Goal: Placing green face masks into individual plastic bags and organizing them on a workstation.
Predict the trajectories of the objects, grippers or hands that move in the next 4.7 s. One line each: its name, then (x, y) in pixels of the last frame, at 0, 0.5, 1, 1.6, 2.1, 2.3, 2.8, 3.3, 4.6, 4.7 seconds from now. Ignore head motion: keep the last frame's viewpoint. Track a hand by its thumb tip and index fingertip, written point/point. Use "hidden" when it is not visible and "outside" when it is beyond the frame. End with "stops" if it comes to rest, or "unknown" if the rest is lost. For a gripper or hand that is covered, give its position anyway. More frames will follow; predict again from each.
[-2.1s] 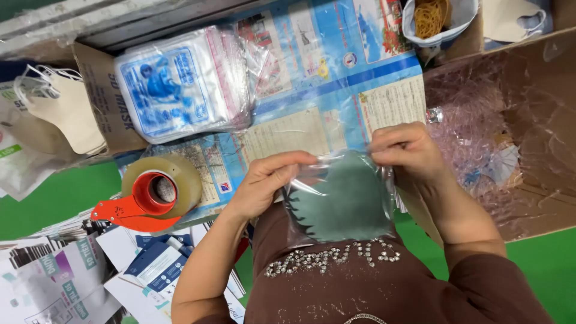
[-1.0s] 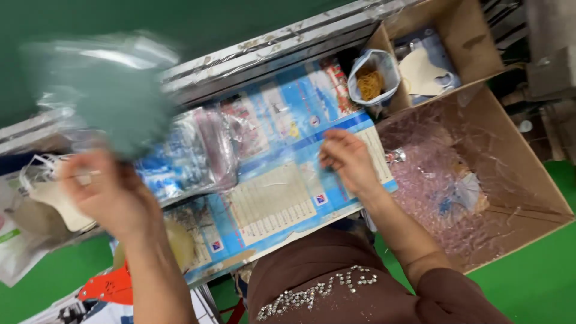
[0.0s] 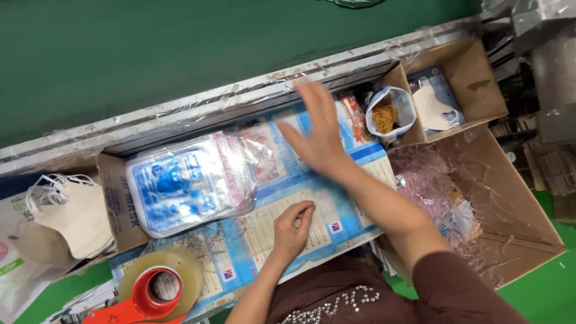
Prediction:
stack of green face masks: (357, 3) outside (284, 194) (361, 241) (303, 237) (309, 244) (313, 249) (316, 268) (248, 173) (253, 183)
left hand: (311, 211)/(311, 205) (315, 214)/(315, 208) (281, 198)/(254, 173) (232, 240)/(284, 214) (302, 242)/(293, 211) (299, 246)/(297, 224) (298, 250)/(305, 228) (309, 258)/(314, 247) (193, 192)/(191, 190) (201, 204)/(199, 202)
right hand: (282, 125)/(300, 85) outside (312, 197)/(298, 173) (325, 230)/(319, 202) (316, 231)/(301, 205) (311, 233)/(303, 206) (320, 235)/(305, 216) (311, 253)/(298, 235) (246, 190)/(251, 171) (251, 194)/(251, 180)

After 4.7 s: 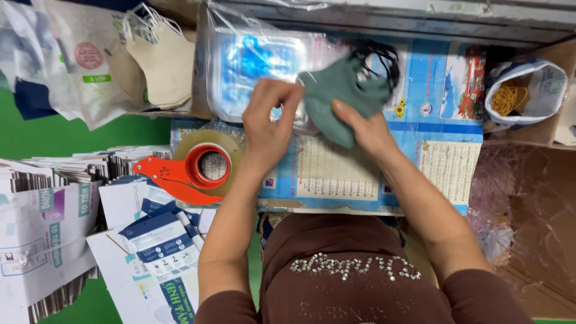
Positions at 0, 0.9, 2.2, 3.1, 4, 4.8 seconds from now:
stack of green face masks: (347, 95) hidden (545, 281) outside hidden hidden
clear plastic bag: (256, 59) hidden (535, 270) outside outside hidden
left hand: (292, 90)/(291, 87) (373, 196)/(370, 156) (365, 184)/(368, 139) (385, 192)/(393, 169) (351, 176)/(349, 171) (386, 143)/(392, 138)
right hand: (336, 107)/(339, 90) (368, 199)/(360, 185) (374, 147)/(380, 131) (427, 197)/(427, 178) (438, 159)/(453, 137) (451, 84)/(462, 68)

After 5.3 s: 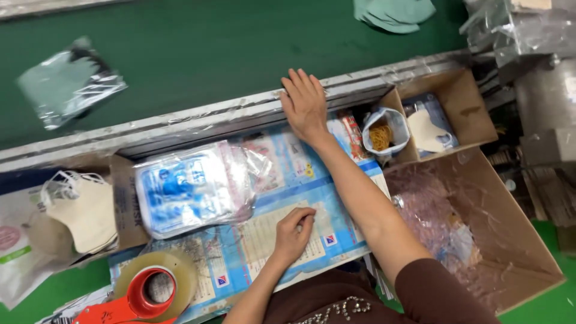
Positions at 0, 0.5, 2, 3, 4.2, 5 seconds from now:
stack of green face masks: (392, 13) (392, 13) (329, 253) (312, 247) (229, 176) (299, 264)
clear plastic bag: hidden hidden hidden hidden (175, 189) (290, 257)
left hand: (312, 217)/(313, 212) (315, 219)/(318, 213) (261, 238)/(287, 215) (295, 252)/(313, 233) (194, 183)/(193, 182) (306, 278)/(305, 255)
right hand: (284, 94)/(287, 77) (294, 43)/outside (357, 270)/(337, 220) (314, 240)/(311, 222) (241, 193)/(245, 176) (294, 268)/(283, 249)

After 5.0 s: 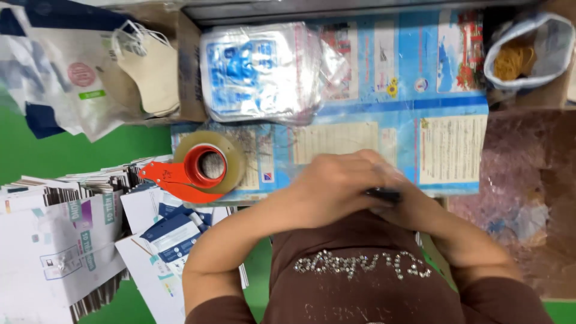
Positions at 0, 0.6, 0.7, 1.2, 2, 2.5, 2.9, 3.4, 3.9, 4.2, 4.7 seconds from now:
stack of green face masks: (380, 195) (379, 153) (375, 153) (356, 175) (372, 191) (405, 195) (394, 216) (380, 205) outside outside outside
clear plastic bag: (360, 180) (389, 147) (385, 144) (364, 163) (370, 176) (405, 180) (392, 209) (379, 202) outside outside outside
left hand: (376, 210)/(385, 186) (360, 160)/(366, 147) (357, 153)/(361, 143) (357, 170)/(354, 161) (352, 167)/(354, 128) (388, 160)/(402, 147) (359, 175)/(375, 168) (342, 190)/(337, 184) (231, 35)/(208, 18) (386, 133)/(389, 125) (389, 138)/(393, 131)
right hand: (356, 191)/(350, 168) (439, 147)/(452, 137) (426, 158)/(444, 149) (377, 157)/(378, 146) (517, 104)/(518, 101) (492, 190)/(510, 178) (430, 185)/(426, 174) (419, 186)/(427, 173) (428, 136)/(431, 124) (409, 125)/(414, 115) (415, 129)/(419, 120)

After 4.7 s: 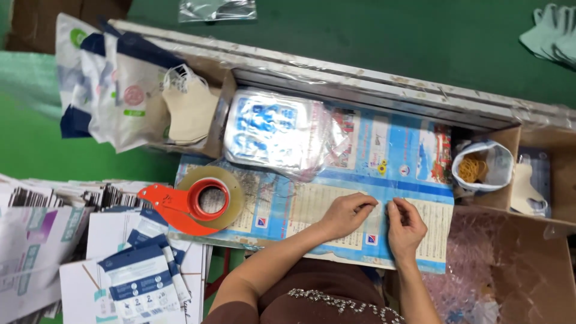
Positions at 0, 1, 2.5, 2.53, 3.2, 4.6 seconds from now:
stack of green face masks: (551, 38) (551, 38) (352, 194) (352, 192) (347, 223) (341, 219)
left hand: (372, 207)/(375, 202) (380, 214)/(384, 210) (343, 216)/(345, 184) (342, 219)/(344, 185) (332, 227)/(340, 208) (331, 208)/(334, 199)
right hand: (391, 205)/(395, 199) (403, 169)/(423, 154) (337, 218)/(352, 179) (340, 218)/(353, 183) (368, 232)/(363, 197) (339, 228)/(338, 200)

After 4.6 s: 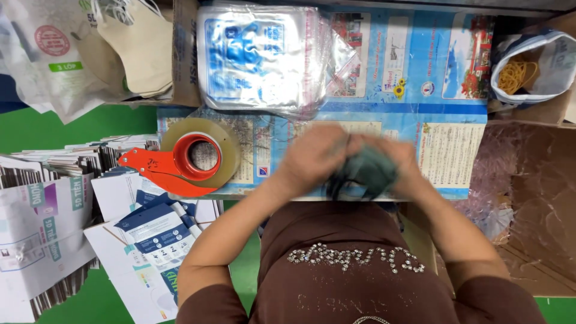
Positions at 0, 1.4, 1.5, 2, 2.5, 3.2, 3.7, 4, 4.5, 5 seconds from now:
stack of green face masks: (364, 171) (357, 148) (364, 171) (360, 178) (347, 170) (358, 161) (336, 172) (353, 189) (367, 204) (403, 193)
clear plastic bag: (256, 59) (305, 153) (331, 161) (355, 170) (350, 153) (368, 144) (365, 148) (366, 156) (361, 179) (368, 168)
left hand: (349, 153)/(354, 144) (339, 150)/(327, 125) (361, 175)/(354, 149) (364, 184)/(364, 155) (345, 149)/(350, 124) (346, 167)/(351, 128) (349, 173)/(359, 128) (348, 173)/(356, 137) (361, 183)/(362, 122) (354, 173)/(360, 135)
right hand: (358, 168)/(357, 135) (338, 169)/(342, 133) (336, 180)/(336, 148) (330, 185)/(327, 168) (354, 156)/(360, 143) (402, 149)/(417, 123) (356, 179)/(347, 157) (361, 176)/(345, 163) (372, 135)/(375, 118) outside

